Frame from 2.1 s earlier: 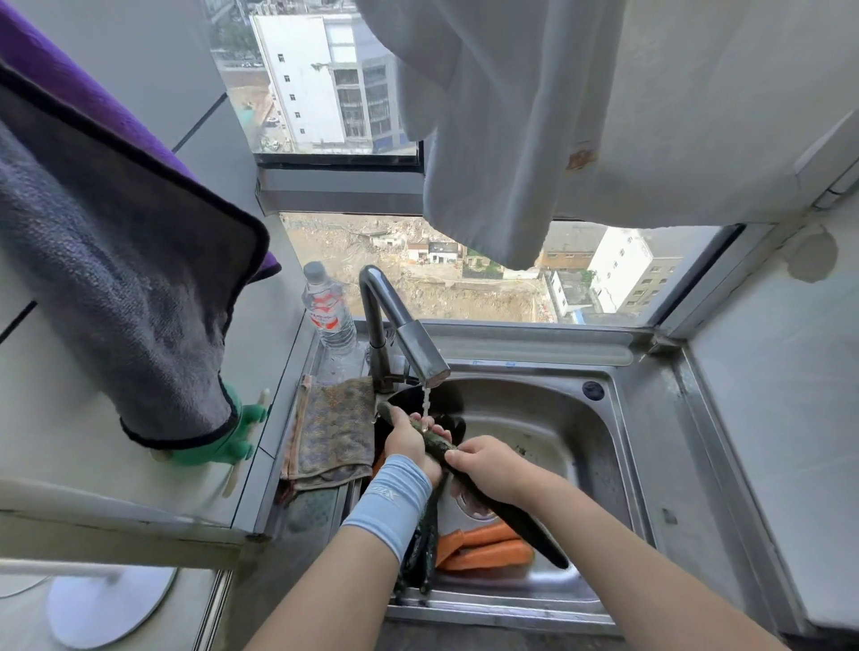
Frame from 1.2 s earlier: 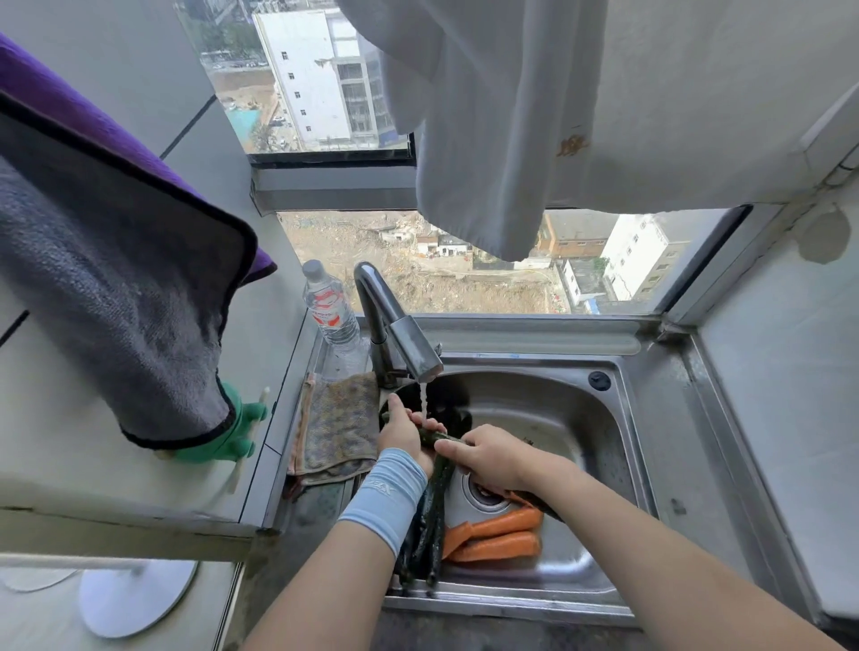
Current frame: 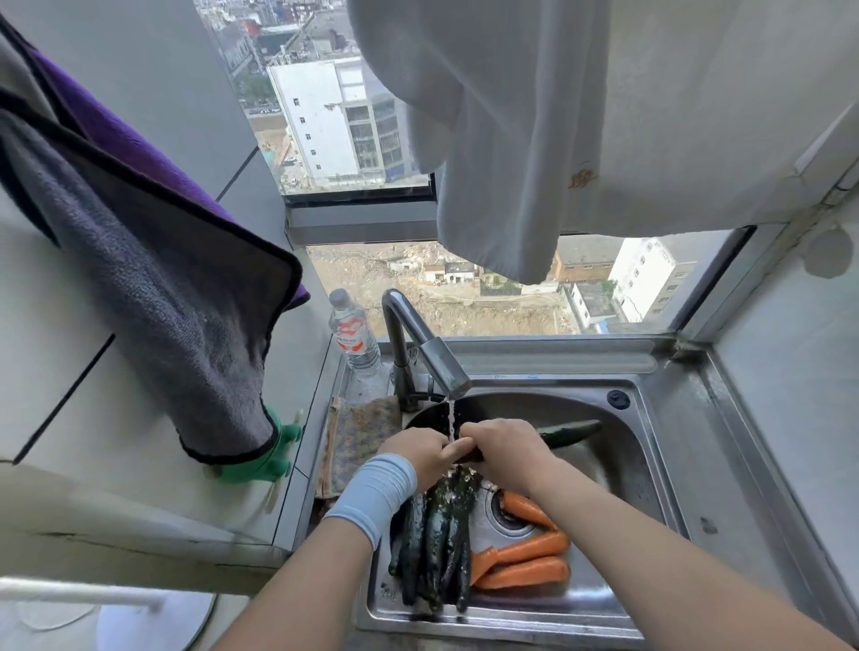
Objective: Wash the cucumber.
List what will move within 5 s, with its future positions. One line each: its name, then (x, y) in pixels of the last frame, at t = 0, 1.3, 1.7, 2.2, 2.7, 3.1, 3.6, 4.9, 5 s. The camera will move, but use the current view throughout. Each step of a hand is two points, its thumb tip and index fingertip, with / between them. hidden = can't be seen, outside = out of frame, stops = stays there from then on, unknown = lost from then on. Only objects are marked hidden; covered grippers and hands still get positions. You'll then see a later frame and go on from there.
long dark green cucumber: (499, 446) (475, 449) (464, 439) (461, 444) (439, 463) (429, 461) (421, 469) (513, 454) (519, 450)
left hand: (470, 441)/(434, 469) (473, 446)/(453, 469) (450, 429)/(442, 444) (459, 435)/(446, 459) (429, 478)/(430, 490) (431, 442)/(421, 486) (435, 466)/(420, 485) (489, 455)/(458, 473) (478, 444)/(445, 477)
right hand: (464, 457)/(468, 443) (488, 458)/(474, 448) (486, 446)/(468, 437) (481, 445)/(487, 421) (430, 441)/(428, 449) (458, 409)/(440, 418) (477, 401)/(442, 430) (489, 468)/(511, 449) (498, 464)/(516, 445)

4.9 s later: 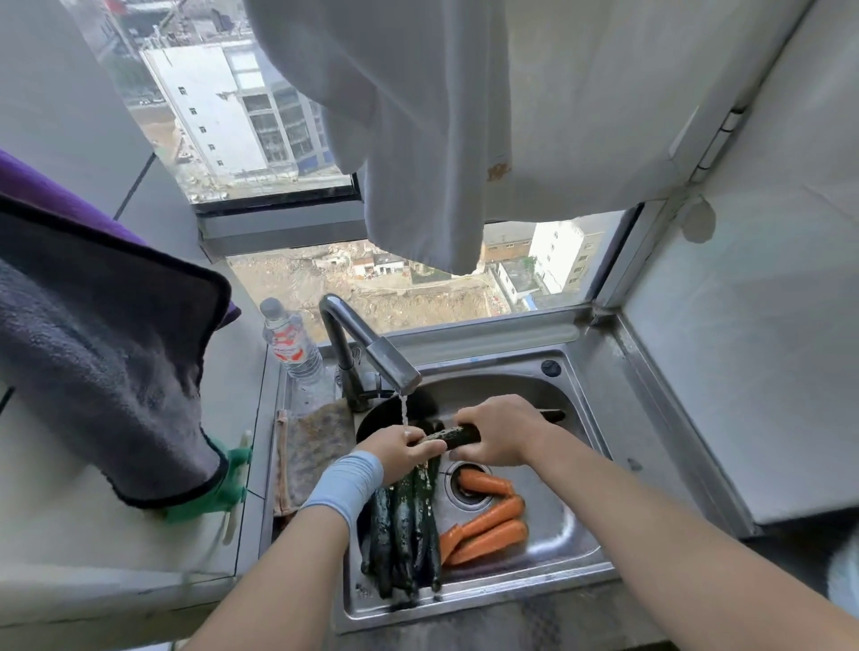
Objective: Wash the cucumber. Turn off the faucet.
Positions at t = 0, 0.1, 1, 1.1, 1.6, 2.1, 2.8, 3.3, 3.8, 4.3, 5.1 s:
long dark green cucumber: (467, 435) (472, 431) (457, 451) (459, 448) (449, 463) (508, 459) (474, 500) (440, 510) stops
left hand: (445, 440)/(418, 463) (433, 432)/(406, 469) (381, 419)/(417, 431) (398, 423)/(425, 428) (361, 417)/(387, 431) (404, 440)/(415, 447) (420, 516)/(400, 484) (408, 477)/(395, 467) (349, 392)/(336, 354) (342, 396)/(336, 353) (398, 424)/(405, 417)
right hand: (446, 452)/(464, 431) (454, 447)/(468, 426) (426, 455)/(449, 444) (436, 450)/(456, 442) (422, 466)/(447, 479) (485, 461)/(494, 470) (464, 493)/(464, 490) (443, 494)/(440, 488) (401, 381)/(398, 378) (392, 374)/(387, 377) (421, 402)/(423, 400)

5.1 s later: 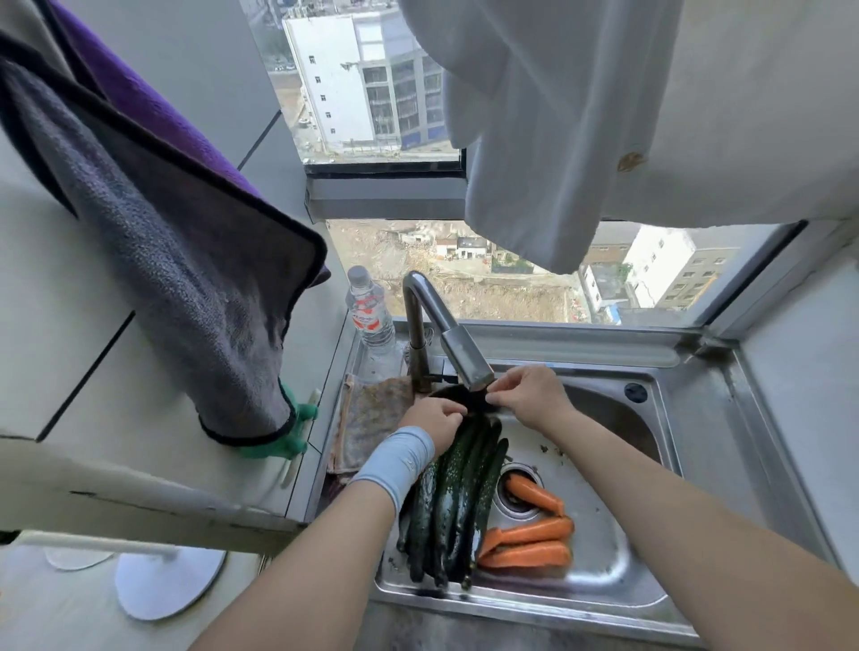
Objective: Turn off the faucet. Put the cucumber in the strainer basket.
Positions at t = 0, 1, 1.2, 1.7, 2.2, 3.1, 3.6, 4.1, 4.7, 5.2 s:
light blue strainer basket: outside outside outside outside outside (687, 582) (685, 445) (693, 394) (689, 417) (705, 461)
left hand: (459, 415)/(467, 409) (548, 522)/(544, 509) (647, 575)/(647, 556) outside outside (564, 547)/(568, 540) (595, 468)/(589, 449) (646, 438)/(608, 425) (613, 451)/(605, 446) (603, 471)/(596, 465)
right hand: (487, 398)/(489, 397) (564, 541)/(569, 513) (691, 605)/(687, 562) outside outside outside/(773, 578) (692, 540)/(704, 507) (711, 489)/(701, 465) (697, 522)/(679, 505) (685, 573)/(652, 541)

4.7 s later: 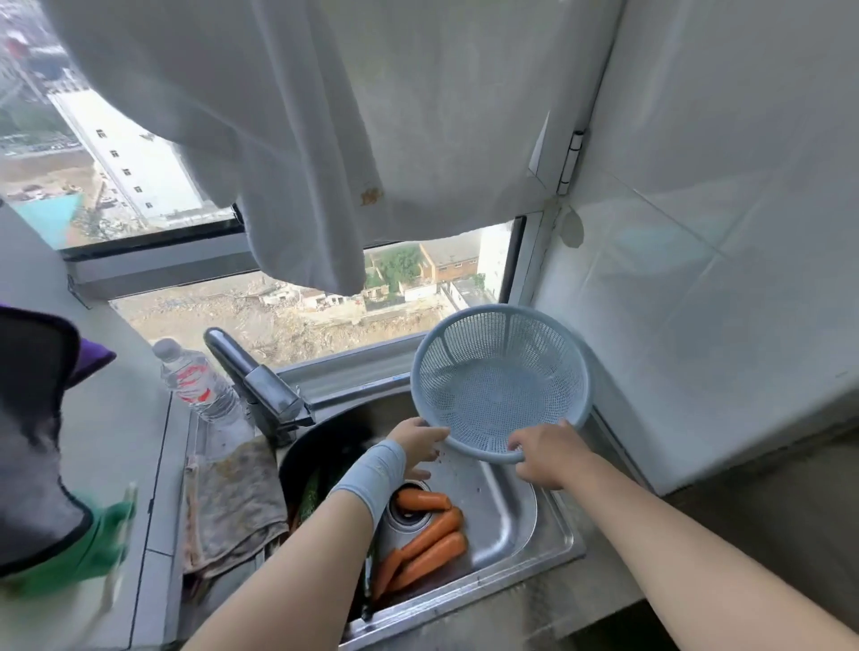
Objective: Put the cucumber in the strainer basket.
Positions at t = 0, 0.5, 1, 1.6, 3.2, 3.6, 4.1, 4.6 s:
long dark green cucumber: hidden hidden hidden (358, 547) (347, 538) (428, 473) (470, 496) (467, 495)
light blue strainer basket: (501, 383) (521, 412) (441, 455) (443, 480) stops
long dark green cucumber: (309, 499) (309, 499) (311, 518) (314, 544) (289, 552) (345, 521) (426, 512) (451, 515)
left hand: (448, 432)/(445, 430) (447, 452)/(443, 449) (390, 512)/(389, 516) (309, 544)/(304, 541) (291, 531)/(295, 556) (345, 511)/(352, 533) (444, 508)/(428, 526) (392, 528)/(373, 525)
right hand: (523, 463)/(511, 455) (524, 507)/(499, 493) (481, 522)/(478, 531) (346, 541)/(358, 547) (344, 536)/(347, 550) (428, 476)/(451, 484) (487, 516)/(489, 489) (499, 480)/(512, 446)

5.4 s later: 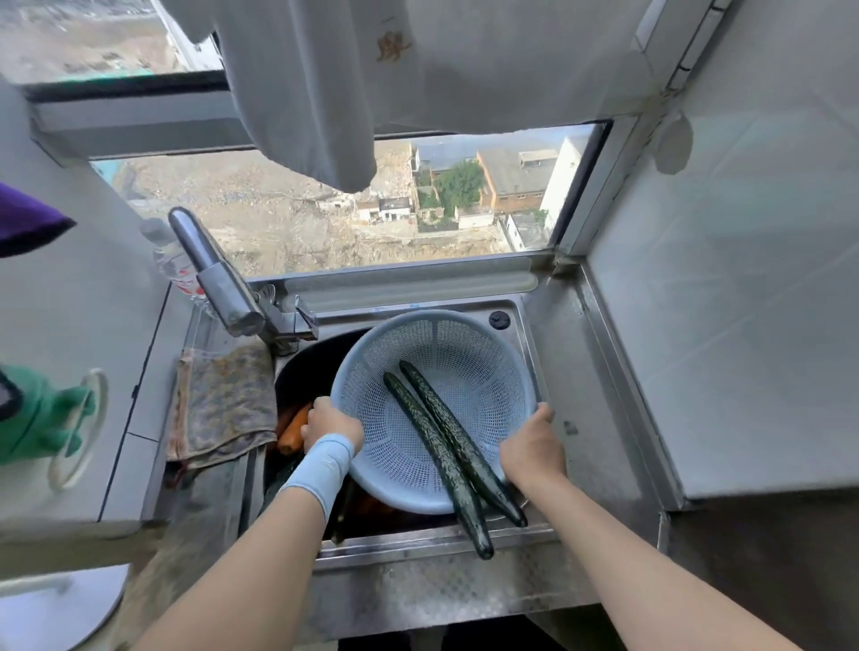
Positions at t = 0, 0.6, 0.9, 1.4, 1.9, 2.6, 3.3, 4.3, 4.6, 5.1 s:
light blue strainer basket: (434, 411) (493, 488) (562, 548) (724, 616) (808, 607) (778, 580) stops
bunch of dark green cucumbers: (335, 445) (335, 445) (335, 445) (335, 445) (335, 445) (335, 445) (345, 448) (360, 455) (382, 458) (566, 604)
left hand: (340, 423)/(330, 412) (382, 502)/(375, 495) (467, 589)/(459, 561) outside outside/(698, 606) (319, 471)/(313, 456) (321, 453)/(315, 445) (344, 503)/(340, 459) (362, 502)/(371, 456) (554, 627)/(564, 589)
right hand: (514, 443)/(537, 418) (635, 572)/(657, 528) outside/(806, 597) outside outside/(802, 614) (364, 478)/(364, 480) (330, 461)/(331, 472) (356, 483)/(360, 483) (386, 518)/(389, 497) outside/(605, 628)

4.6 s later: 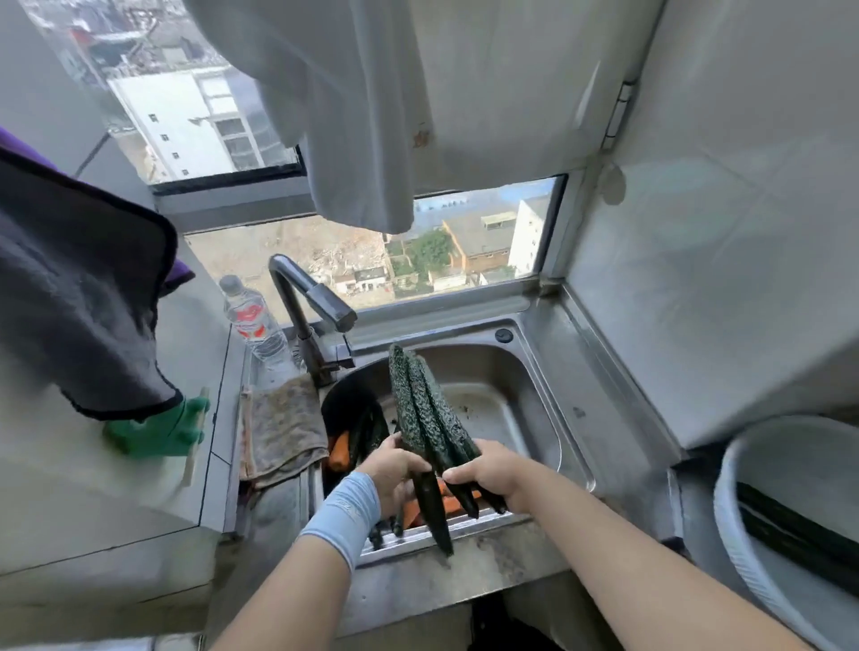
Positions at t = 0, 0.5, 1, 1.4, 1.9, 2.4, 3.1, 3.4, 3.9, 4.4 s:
bunch of dark green cucumbers: (436, 440) (590, 479) outside outside outside (789, 532) stops
bunch of dark green cucumbers: (370, 443) (370, 443) (370, 443) (370, 443) (370, 443) (370, 443) (370, 443) (384, 471) (380, 475) (389, 472)
left hand: (427, 475)/(426, 441) (601, 515)/(602, 494) outside outside outside (718, 484)/(687, 461) (373, 477)/(368, 475) (371, 475)/(366, 474) (358, 469)/(350, 455) (385, 476)/(365, 480)
right hand: (449, 486)/(446, 473) (636, 591)/(639, 521) outside outside outside (754, 516)/(721, 489) (400, 470)/(402, 473) (364, 474)/(384, 488) (345, 489)/(356, 507) (371, 466)/(371, 494)

